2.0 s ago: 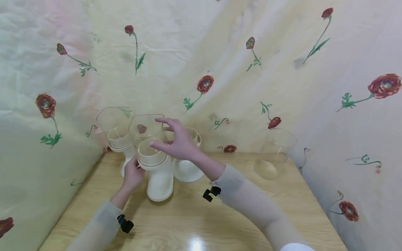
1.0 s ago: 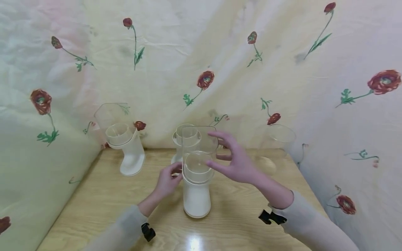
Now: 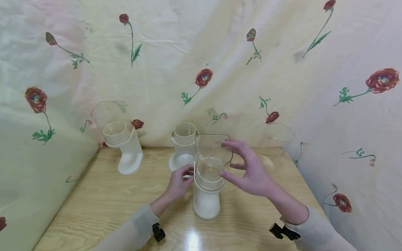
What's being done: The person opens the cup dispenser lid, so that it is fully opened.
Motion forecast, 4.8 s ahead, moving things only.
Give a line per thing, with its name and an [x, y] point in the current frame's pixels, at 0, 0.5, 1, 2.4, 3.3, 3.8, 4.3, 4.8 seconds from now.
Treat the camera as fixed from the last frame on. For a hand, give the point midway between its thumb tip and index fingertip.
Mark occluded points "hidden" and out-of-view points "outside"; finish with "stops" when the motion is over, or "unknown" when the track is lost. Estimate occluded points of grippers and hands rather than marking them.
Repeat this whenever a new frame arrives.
right hand: [228, 158] [228, 157] [227, 158] [225, 159] [228, 156] [224, 155] [225, 152] [223, 150]

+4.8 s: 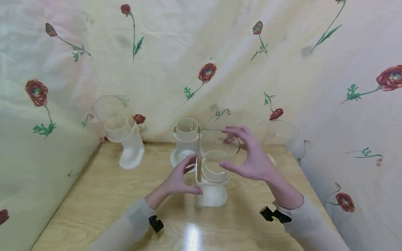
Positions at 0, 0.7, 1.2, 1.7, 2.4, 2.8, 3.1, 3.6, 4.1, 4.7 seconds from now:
right hand: [226, 148] [209, 151] [211, 150] [211, 150] [209, 147] [209, 150] [209, 151] [210, 148] [209, 151] [214, 150]

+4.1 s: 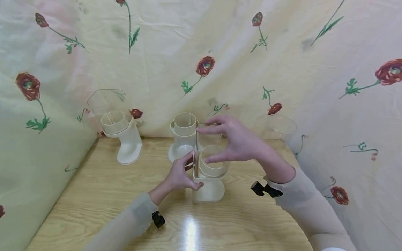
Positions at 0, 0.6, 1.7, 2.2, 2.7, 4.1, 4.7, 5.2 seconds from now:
right hand: [208, 146] [212, 146] [213, 141] [214, 141] [212, 142] [223, 141] [222, 143] [223, 139]

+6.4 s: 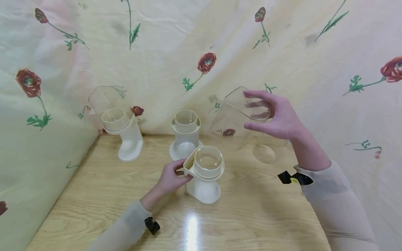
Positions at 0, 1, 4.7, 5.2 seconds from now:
white cup dispenser base: [205, 176] [183, 174] [154, 138] [154, 138]
clear D-shaped dispenser lid: [242, 117] [249, 121] [242, 142] [243, 143]
left hand: [199, 168] [184, 157] [154, 130] [151, 135]
right hand: [252, 108] [256, 108] [248, 133] [247, 127]

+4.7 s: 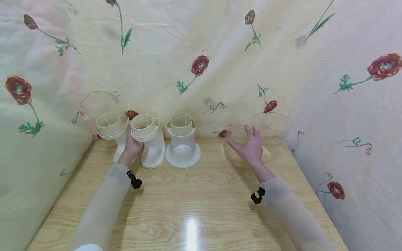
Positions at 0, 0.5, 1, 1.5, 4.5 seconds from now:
white cup dispenser base: [117, 136] [117, 136] [117, 136] [117, 136] [120, 143]
left hand: [149, 133] [146, 139] [135, 146] [126, 149] [115, 135]
right hand: [243, 134] [242, 128] [230, 118] [215, 115] [109, 116]

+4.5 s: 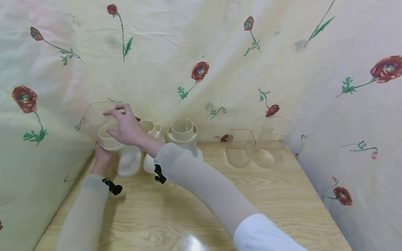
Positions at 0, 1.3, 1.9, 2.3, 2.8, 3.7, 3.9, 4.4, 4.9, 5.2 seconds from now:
white cup dispenser base: [122, 149] [118, 156] [154, 157] [183, 162] [206, 175] [218, 192] stops
clear D-shaped dispenser lid: [104, 121] [107, 114] [160, 103] [190, 109] [217, 127] [225, 155] [224, 156] stops
left hand: [117, 140] [107, 144] [145, 141] [172, 148] [195, 161] [209, 176] [209, 177] [209, 177] [212, 178] [213, 179]
right hand: [111, 122] [117, 112] [181, 98] [217, 107] [242, 130] [249, 162] [247, 164] [245, 167] [238, 166] [238, 164]

